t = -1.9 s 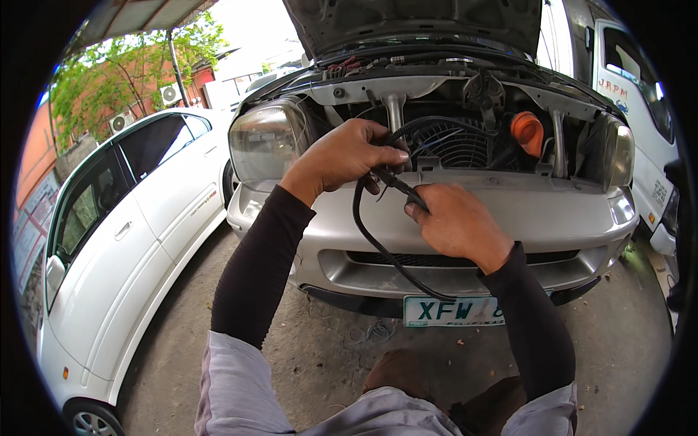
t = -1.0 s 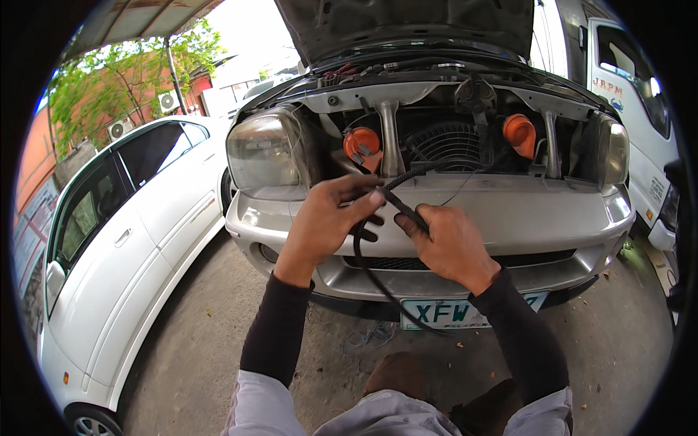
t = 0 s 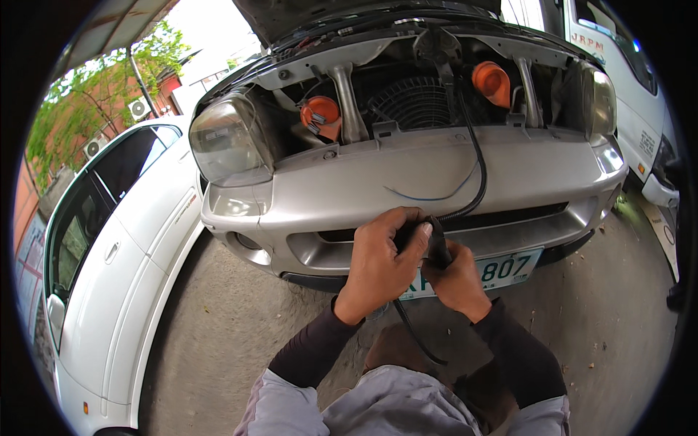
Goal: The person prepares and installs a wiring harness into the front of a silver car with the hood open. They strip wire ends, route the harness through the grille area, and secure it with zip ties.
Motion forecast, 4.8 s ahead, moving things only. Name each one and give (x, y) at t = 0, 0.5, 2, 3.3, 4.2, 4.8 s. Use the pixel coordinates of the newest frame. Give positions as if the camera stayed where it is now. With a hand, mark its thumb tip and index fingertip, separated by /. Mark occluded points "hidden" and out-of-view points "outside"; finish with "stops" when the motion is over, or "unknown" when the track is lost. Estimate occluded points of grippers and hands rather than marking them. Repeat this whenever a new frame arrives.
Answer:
black corrugated wire loom: (482, 180) (487, 190) (487, 195) (505, 177) (505, 177) (494, 151)
black corrugated tubing offcut: (412, 332) (448, 336) (457, 342) (451, 308) (357, 375) hidden
black-handled cutting pliers: (437, 242) (452, 264) (450, 269) (449, 275) hidden hidden
thin blue wire: (442, 197) (442, 197) (442, 197) (442, 197) (442, 197) (479, 160)
left hand: (423, 230)/(420, 224) (436, 247)/(430, 242) (439, 244)/(434, 252) (447, 254)/(442, 248) (430, 239)/(429, 232) (481, 165)/(481, 152)
right hand: (424, 262)/(431, 263) (443, 277)/(456, 274) (430, 275)/(452, 277) (422, 291)/(432, 286) (515, 228)/(518, 229) (507, 157)/(503, 148)

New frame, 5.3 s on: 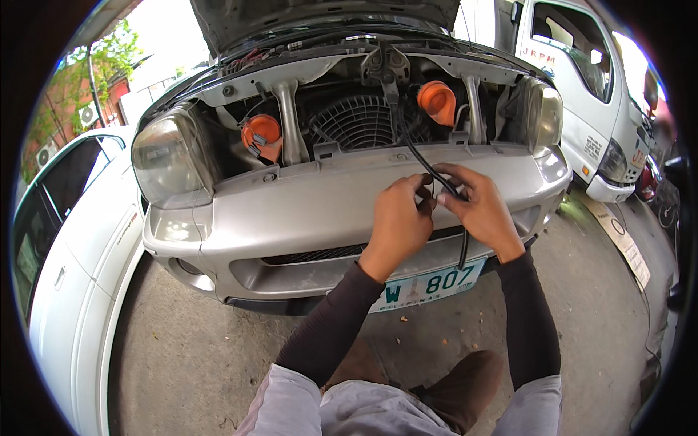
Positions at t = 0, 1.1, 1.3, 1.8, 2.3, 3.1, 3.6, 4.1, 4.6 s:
black corrugated wire loom: (442, 181) (453, 165) (475, 135) (473, 133) (479, 122) (493, 126) (493, 126) (487, 120) (495, 127)
thin blue wire: (432, 192) (465, 205) (489, 182) (468, 149) hidden hidden hidden hidden hidden
left hand: (428, 199)/(428, 186) (443, 169)/(448, 154) (454, 153)/(457, 135) (460, 154)/(458, 142) (468, 139)/(467, 135) (482, 143)/(478, 141) (486, 133)/(479, 130) (487, 126)/(481, 128) (487, 138)/(484, 138)
right hand: (441, 196)/(441, 179) (464, 176)/(462, 160) (496, 199)/(507, 186) (472, 151)/(479, 152) (483, 137)/(491, 136) (498, 135)/(506, 141) (498, 132)/(503, 134) (499, 129)/(502, 130) (502, 134)/(507, 136)

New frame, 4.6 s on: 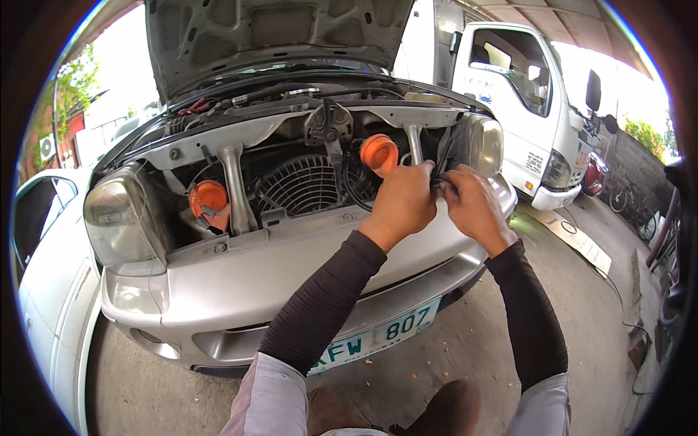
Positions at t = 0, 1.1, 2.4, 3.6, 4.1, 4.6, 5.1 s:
black corrugated wire loom: (438, 178) (455, 180) (465, 202) (311, 248) (340, 250) (362, 259) (362, 252)
roll of black electrical tape: hidden hidden hidden hidden (511, 370) (351, 323) (355, 322)
left hand: (431, 188)/(428, 188) (444, 191)/(438, 191) (458, 211)/(451, 202) (259, 292)/(258, 279) (310, 330)/(307, 320) (337, 331)/(333, 325) (337, 329)/(331, 316)
right hand: (446, 182)/(450, 183) (461, 186)/(466, 185) (468, 202)/(471, 200) (434, 435)/(435, 427) (500, 368)/(498, 371) (352, 337)/(353, 327) (358, 333)/(358, 320)

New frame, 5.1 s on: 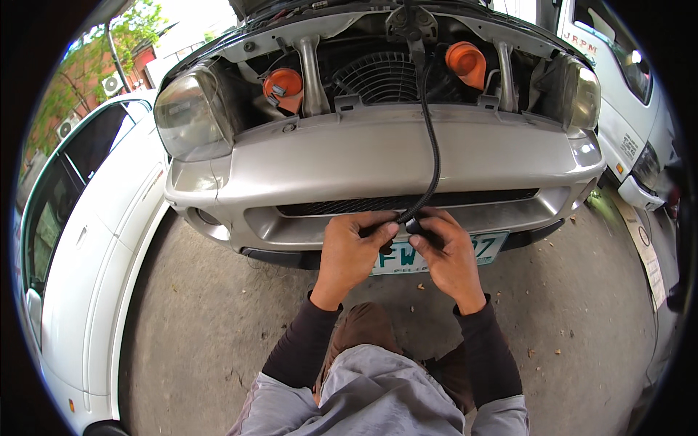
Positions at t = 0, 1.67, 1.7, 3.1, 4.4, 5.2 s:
black corrugated wire loom: (435, 153) (422, 133) (420, 130) (403, 108) (416, 109) (423, 115)
roll of black electrical tape: (413, 226) (402, 197) (404, 197) (410, 128) (418, 132) (436, 130)
left hand: (393, 228)/(390, 214) (433, 145)/(410, 142) (430, 141)/(409, 140) (389, 116)/(396, 127) (401, 120)/(373, 82) (407, 127)/(402, 83)
right hand: (413, 238)/(417, 225) (419, 210)/(417, 198) (421, 209)/(420, 196) (416, 135)/(421, 133) (422, 138)/(420, 140) (431, 137)/(431, 130)

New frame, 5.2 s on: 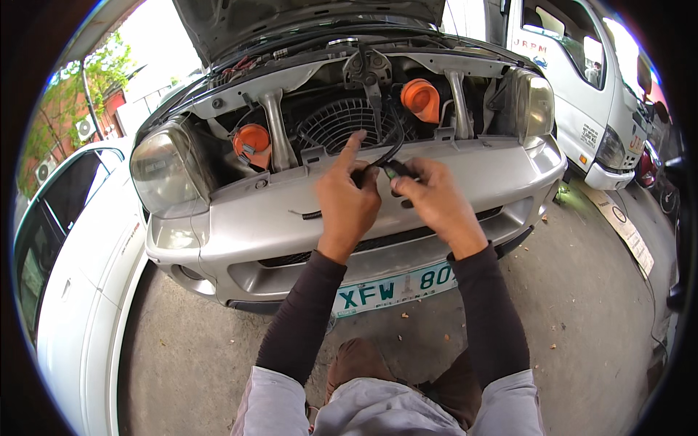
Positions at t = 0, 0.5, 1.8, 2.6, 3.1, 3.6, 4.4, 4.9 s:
black corrugated wire loom: (384, 159) (391, 151) (389, 164) (373, 163) (385, 99) (398, 94) (398, 121) (394, 104)
roll of black electrical tape: (397, 171) (369, 157) hidden hidden hidden hidden hidden hidden
left hand: (370, 173)/(361, 131) (378, 170)/(365, 138) (384, 181)/(378, 170) (338, 176)/(337, 169) (362, 103)/(360, 93) (345, 99)/(343, 96) (364, 107)/(356, 105) (357, 99)/(351, 98)
right hand: (393, 179)/(393, 171) (399, 156)/(385, 160) (468, 406)/(472, 406) (404, 168)/(401, 148) (409, 104)/(412, 96) (426, 97)/(428, 97) (392, 98)/(399, 109) (396, 110)/(403, 108)

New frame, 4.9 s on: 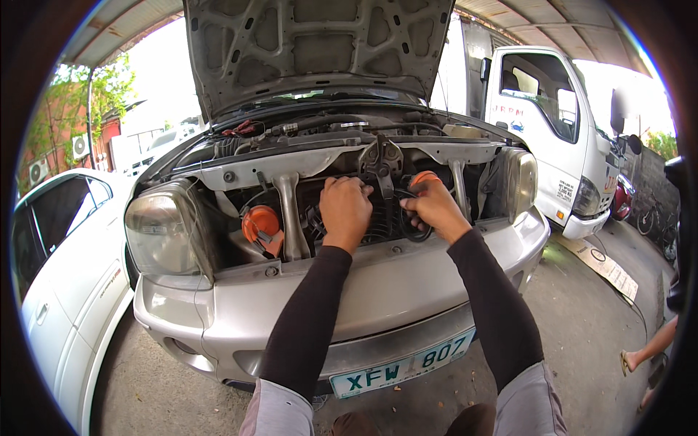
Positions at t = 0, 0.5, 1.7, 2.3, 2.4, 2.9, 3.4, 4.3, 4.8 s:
black corrugated wire loom: (401, 194) (351, 184) (315, 198) (293, 237) (292, 234) (308, 189) (275, 191) (307, 191) (302, 200)
left hand: (366, 187)/(359, 186) (303, 182)/(293, 179) (275, 239)/(261, 248) (293, 245)/(281, 251) (290, 241)/(277, 246) (267, 204)/(264, 201) (261, 207)/(264, 201) (278, 207)/(277, 203) (242, 207)/(238, 206)
right hand: (403, 200)/(408, 197) (408, 189)/(411, 178) (399, 195)/(403, 190) (304, 236)/(293, 225) (304, 231)/(295, 219) (326, 191)/(324, 185) (314, 194)/(311, 189) (312, 203)/(313, 186) (304, 206)/(305, 198)

